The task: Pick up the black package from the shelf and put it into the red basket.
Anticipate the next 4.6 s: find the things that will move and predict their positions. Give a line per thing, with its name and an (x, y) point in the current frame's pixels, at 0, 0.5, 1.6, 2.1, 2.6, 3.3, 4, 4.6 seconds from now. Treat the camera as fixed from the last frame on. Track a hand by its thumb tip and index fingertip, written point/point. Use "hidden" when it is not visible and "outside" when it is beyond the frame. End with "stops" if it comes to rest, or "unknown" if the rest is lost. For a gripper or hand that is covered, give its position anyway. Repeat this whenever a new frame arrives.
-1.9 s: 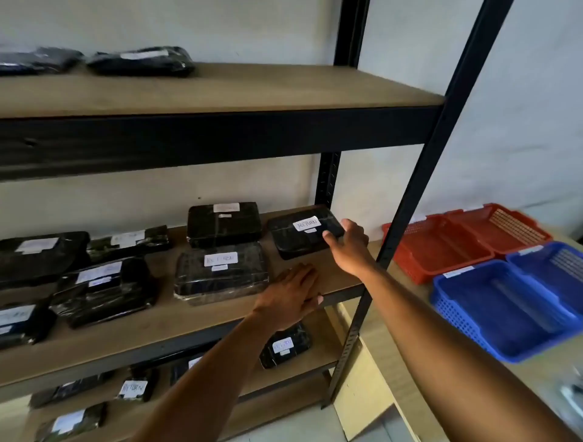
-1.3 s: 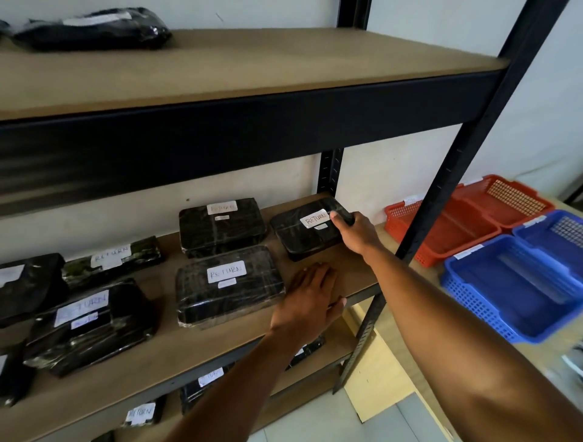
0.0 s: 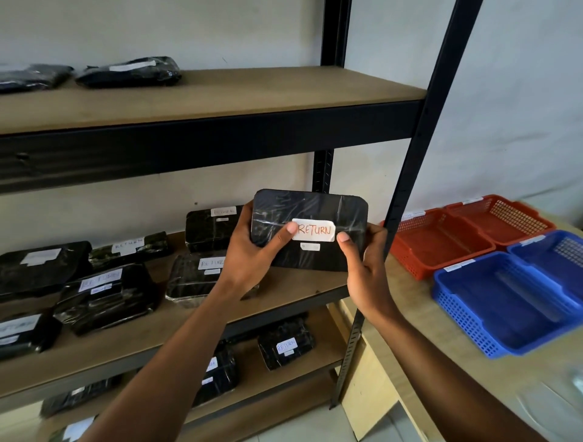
flat black package with RETURN label: (310, 231) (306, 234) (289, 255) (289, 267) (333, 288) (550, 337) (492, 258) (431, 233)
left hand: (295, 229)/(271, 203) (300, 259)/(267, 211) (269, 235)/(261, 238) (269, 257)/(259, 242) (297, 269)/(302, 266) (458, 324)/(454, 327) (438, 247)/(432, 251) (401, 233)/(386, 234)
right hand: (339, 239)/(351, 231) (330, 236)/(346, 218) (310, 252)/(306, 253) (311, 262)/(330, 246) (360, 282)/(369, 275) (578, 333)/(577, 332) (507, 251)/(505, 253) (437, 227)/(438, 232)

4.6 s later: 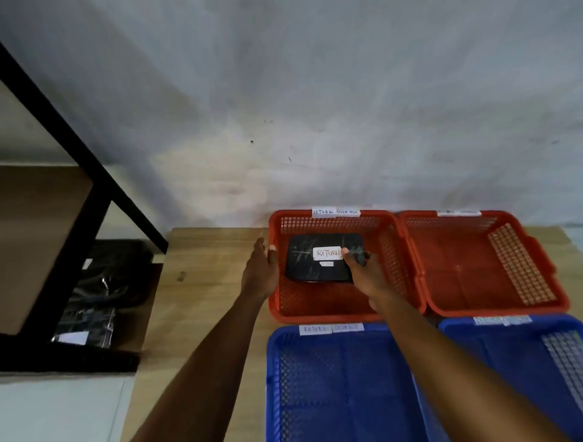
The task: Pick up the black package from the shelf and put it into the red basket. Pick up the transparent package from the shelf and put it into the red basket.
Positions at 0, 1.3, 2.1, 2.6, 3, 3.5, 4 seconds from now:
flat black package with RETURN label: (325, 257) (310, 246) stops
left hand: (273, 244)/(263, 235) (223, 308)/(222, 303) outside outside outside outside outside
right hand: (343, 250)/(347, 256) (235, 307)/(234, 298) outside outside outside outside outside

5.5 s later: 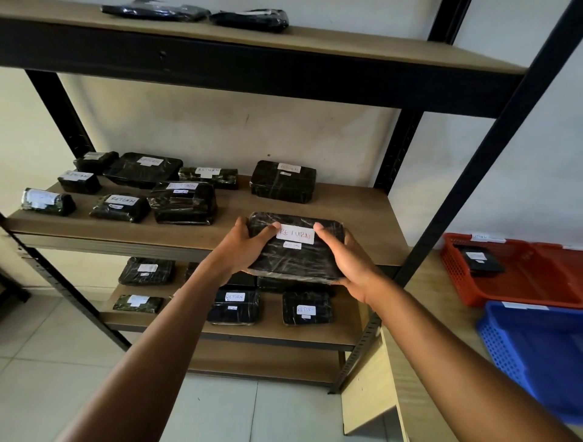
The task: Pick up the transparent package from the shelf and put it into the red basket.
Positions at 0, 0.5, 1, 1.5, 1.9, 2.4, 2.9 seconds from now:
transparent-wrapped grey package with RETURN label: (294, 246) (356, 272) outside outside (556, 275) (502, 282) (488, 287)
left hand: (280, 221)/(260, 224) (307, 233)/(335, 252) (515, 336)/(513, 343) (505, 287)/(485, 276) (478, 257)/(461, 253) (467, 259)/(456, 259) (471, 258)/(460, 260)
right hand: (314, 224)/(318, 228) (388, 248)/(385, 238) outside outside (579, 261)/(569, 274) (513, 265)/(507, 283) (504, 278)/(503, 280)

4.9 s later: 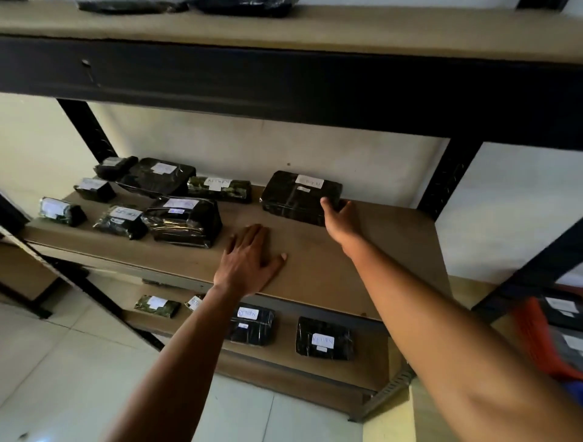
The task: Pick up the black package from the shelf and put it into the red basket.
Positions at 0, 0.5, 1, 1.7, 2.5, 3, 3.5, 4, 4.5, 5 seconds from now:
black wrapped package with RETURN label at its edge: (302, 196) (303, 196) (290, 229) (289, 267) (292, 283) (298, 280) (336, 307) outside outside outside
left hand: (285, 253)/(262, 226) (284, 252)/(264, 224) (241, 209)/(255, 206) (256, 249)/(257, 234) (269, 256)/(266, 273) (270, 255)/(274, 266) (293, 265)/(308, 289) outside outside outside
right hand: (322, 196)/(335, 208) (320, 196)/(331, 207) (316, 233)/(331, 224) (315, 269)/(332, 254) (318, 280)/(305, 287) (325, 278)/(333, 278) (374, 314)/(375, 303) outside outside outside

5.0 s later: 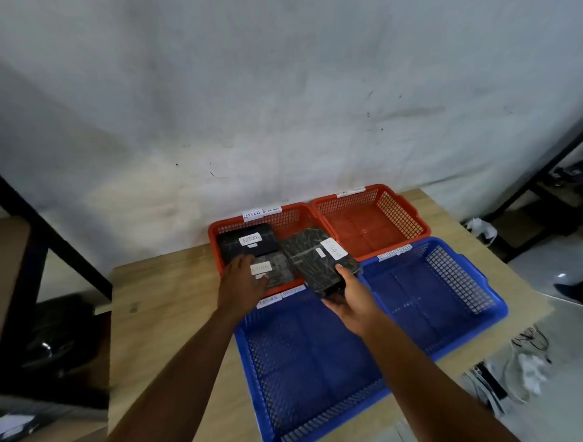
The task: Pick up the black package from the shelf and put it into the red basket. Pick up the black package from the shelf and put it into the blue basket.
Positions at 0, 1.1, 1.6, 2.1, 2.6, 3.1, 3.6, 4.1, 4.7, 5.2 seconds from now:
black wrapped package with RETURN label at its edge: (318, 259) (297, 238) stops
left hand: (265, 280)/(254, 262) (225, 257)/(212, 240) (222, 244)/(213, 236) (193, 291)/(190, 285) outside outside outside outside unknown
right hand: (334, 269)/(328, 273) (305, 246)/(303, 251) (303, 245)/(302, 249) (212, 307)/(215, 299) outside outside outside outside unknown

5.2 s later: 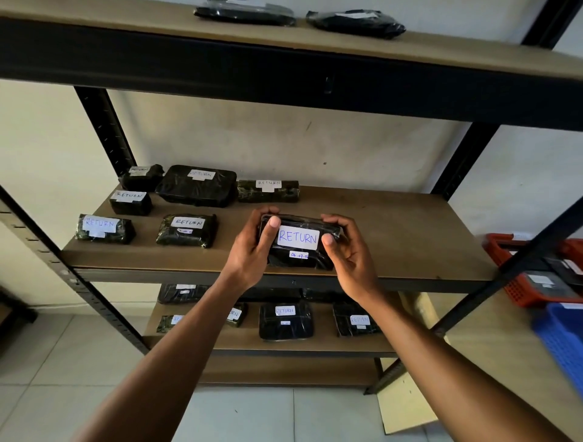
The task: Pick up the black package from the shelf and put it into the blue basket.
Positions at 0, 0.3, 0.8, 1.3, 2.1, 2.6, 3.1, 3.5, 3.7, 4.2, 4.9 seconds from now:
thick black package with blue RETURN label: (300, 242) (297, 248) (283, 251) (294, 241) outside outside outside outside outside outside outside
left hand: (276, 215)/(278, 214) (273, 213)/(283, 232) (261, 217)/(273, 237) (269, 211)/(278, 219) (479, 338)/(479, 347) outside (574, 320)/(546, 314) (565, 322)/(555, 328) (564, 322)/(550, 328) (565, 324)/(552, 328) (535, 326)/(537, 330)
right hand: (326, 236)/(326, 223) (322, 231)/(316, 237) (316, 214)/(294, 234) (326, 220)/(314, 230) outside outside outside outside outside outside (581, 321)/(578, 326)

